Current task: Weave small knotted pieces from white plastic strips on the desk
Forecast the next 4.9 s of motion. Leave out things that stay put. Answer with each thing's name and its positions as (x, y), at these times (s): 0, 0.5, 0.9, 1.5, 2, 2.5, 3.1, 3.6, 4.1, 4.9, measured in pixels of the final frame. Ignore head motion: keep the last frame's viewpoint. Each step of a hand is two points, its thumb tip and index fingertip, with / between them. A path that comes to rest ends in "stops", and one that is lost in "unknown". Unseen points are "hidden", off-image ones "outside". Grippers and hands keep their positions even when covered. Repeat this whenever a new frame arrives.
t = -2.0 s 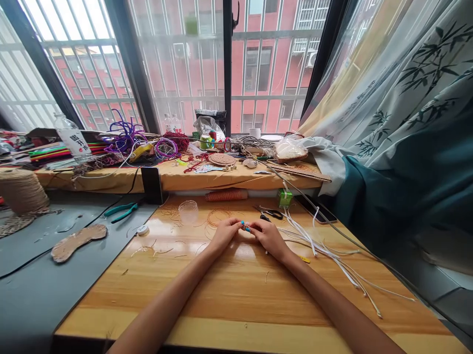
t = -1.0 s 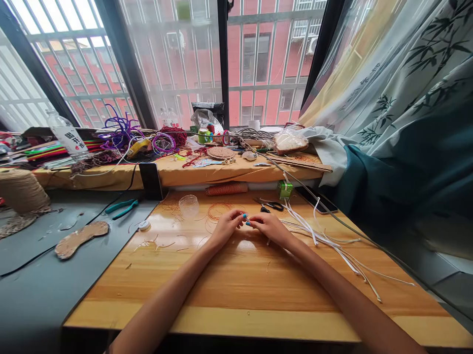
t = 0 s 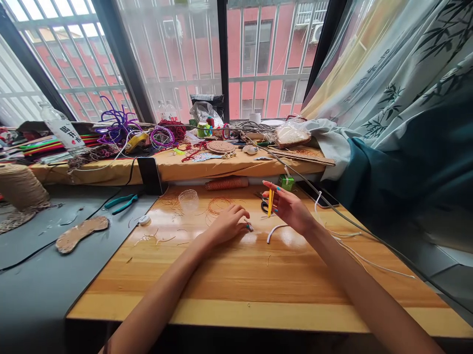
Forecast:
small white knotted piece: (249, 226) (248, 225) (248, 224) (246, 224) (247, 224) (246, 223) (246, 223) (247, 221) (245, 217) (245, 213)
yellow tweezers: (271, 203) (281, 208) (282, 208) (272, 212) (270, 214) (269, 217) (269, 218) (267, 218) (268, 219) (271, 222)
left hand: (247, 225)/(250, 220) (251, 228)/(248, 228) (243, 225)/(247, 225) (245, 223)/(249, 224) (243, 223)/(249, 225) (239, 221)/(247, 224) (237, 219)/(246, 224) (242, 221)/(247, 226) (240, 215)/(247, 214) (242, 214)/(244, 213)
right hand: (275, 191)/(264, 183) (264, 198)/(256, 205) (261, 204)/(261, 204) (253, 210)/(254, 213) (252, 213)/(252, 216) (251, 215)/(248, 217) (250, 217)/(246, 217) (251, 216)/(246, 217) (252, 215)/(247, 212) (250, 214)/(250, 214)

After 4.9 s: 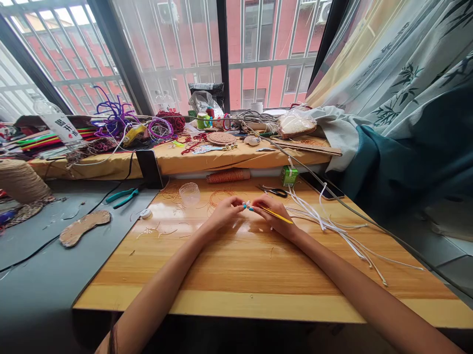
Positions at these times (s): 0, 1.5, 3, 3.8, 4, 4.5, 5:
small white knotted piece: (248, 206) (249, 206) (246, 206) (250, 207) (248, 211) (247, 213) (250, 218)
yellow tweezers: (275, 214) (274, 215) (268, 212) (273, 209) (278, 205) (278, 206) (274, 204)
left hand: (245, 207)/(246, 206) (247, 207)/(249, 208) (248, 205)/(247, 199) (250, 210)/(251, 204) (249, 214)/(253, 209) (242, 211)/(246, 214) (248, 218)/(250, 217)
right hand: (253, 207)/(252, 207) (254, 209)/(252, 210) (252, 206)/(248, 207) (257, 203)/(252, 205) (262, 196)/(259, 196) (258, 199)/(259, 203) (256, 202)/(257, 212)

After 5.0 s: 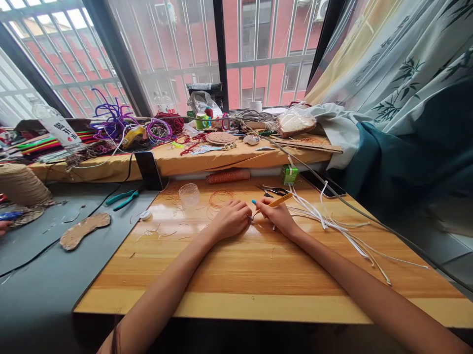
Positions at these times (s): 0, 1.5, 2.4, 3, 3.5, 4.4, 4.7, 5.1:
right hand: (256, 201)/(257, 212) (254, 205)/(254, 214) (259, 199)/(259, 206) (255, 203)/(255, 207) (255, 204)/(253, 207) (258, 200)/(258, 202) (253, 205)/(254, 205) (256, 203)/(254, 204)

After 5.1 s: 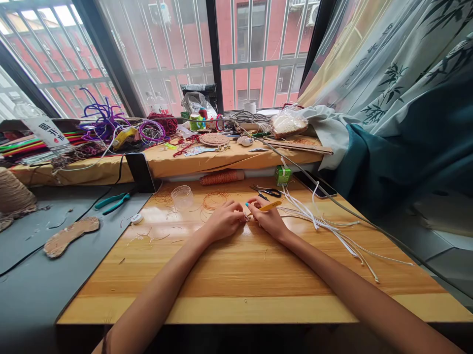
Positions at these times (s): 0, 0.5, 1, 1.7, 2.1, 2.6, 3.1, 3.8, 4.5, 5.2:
small white knotted piece: (246, 217) (243, 207) (204, 208) (164, 209) (159, 178) hidden hidden hidden hidden hidden
yellow tweezers: (266, 207) (268, 225) (256, 234) (255, 239) (255, 239) (254, 239) (282, 202) (270, 201) (258, 232) (260, 216)
white plastic strip: hidden hidden hidden hidden hidden hidden hidden (277, 172) (235, 209) (247, 217)
left hand: (241, 219)/(245, 223) (241, 204)/(243, 206) (169, 177)/(167, 173) (161, 205)/(158, 207) (160, 182)/(159, 181) (172, 178)/(174, 177) (207, 192)/(209, 193) (221, 196)/(222, 197) (238, 199)/(239, 202) (236, 204)/(244, 197)
right hand: (249, 204)/(247, 206) (248, 212)/(242, 206) (237, 225)/(236, 215) (237, 227)/(239, 229) (238, 226)/(240, 229) (240, 225)/(240, 227) (292, 195)/(290, 196) (279, 189)/(272, 189) (247, 213)/(250, 215) (242, 210)/(253, 206)

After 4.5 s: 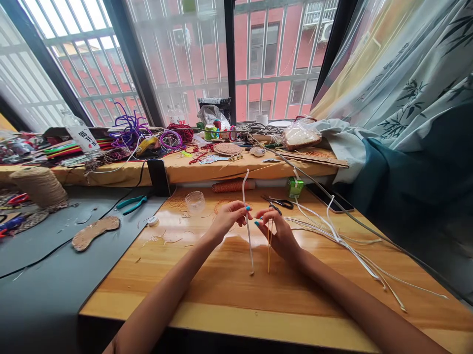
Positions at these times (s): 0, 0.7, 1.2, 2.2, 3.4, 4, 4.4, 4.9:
yellow tweezers: (271, 243) (272, 226) (272, 225) (274, 235) (288, 219) (287, 225) (285, 222) (279, 228)
white plastic strip: (247, 218) (259, 226) (256, 230) hidden (262, 225) (261, 228) (258, 227) (257, 225)
left hand: (251, 208)/(252, 212) (248, 214)/(256, 207) (251, 211)/(254, 211) (245, 205)/(247, 212) (252, 227)/(258, 223) (252, 227)/(258, 223) (251, 226)/(256, 222) (255, 217)/(256, 217)
right hand: (259, 223)/(263, 225) (255, 220)/(265, 217) (256, 218)/(265, 215) (251, 225)/(247, 232) (260, 214)/(259, 215) (257, 217)/(255, 218) (257, 217)/(256, 216) (255, 218)/(252, 226)

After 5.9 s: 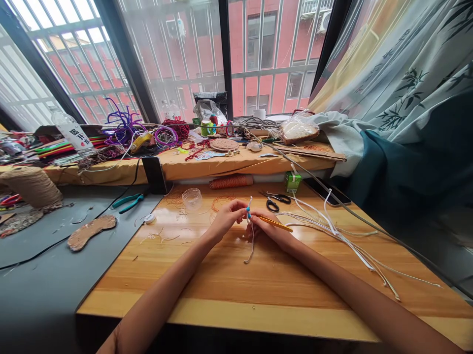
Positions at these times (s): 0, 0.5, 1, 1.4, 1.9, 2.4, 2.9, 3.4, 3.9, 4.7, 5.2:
yellow tweezers: (274, 223) (278, 218) (277, 219) (274, 220) (275, 226) (273, 226) (273, 225) (278, 220) (280, 217) stops
white plastic strip: (252, 226) (257, 227) (255, 220) (257, 227) (253, 224) (251, 225) (252, 225) (255, 222) (249, 221) (253, 220) (257, 218)
left hand: (250, 209)/(249, 210) (256, 221)/(256, 219) (253, 217)/(253, 216) (257, 220)/(256, 218) (250, 211)/(247, 211) (248, 210)/(245, 209) (250, 211)/(249, 207) (247, 207)/(250, 205) (247, 208)/(247, 211) (250, 219)/(253, 213) (255, 223)/(255, 213)
right hand: (250, 217)/(244, 221) (254, 211)/(255, 215) (253, 211)/(253, 216) (253, 213)/(252, 221) (250, 217)/(247, 223) (248, 217)/(245, 223) (247, 219)/(245, 225) (250, 216)/(246, 221) (252, 215)/(247, 218) (255, 209)/(253, 213) (256, 209)/(255, 211)

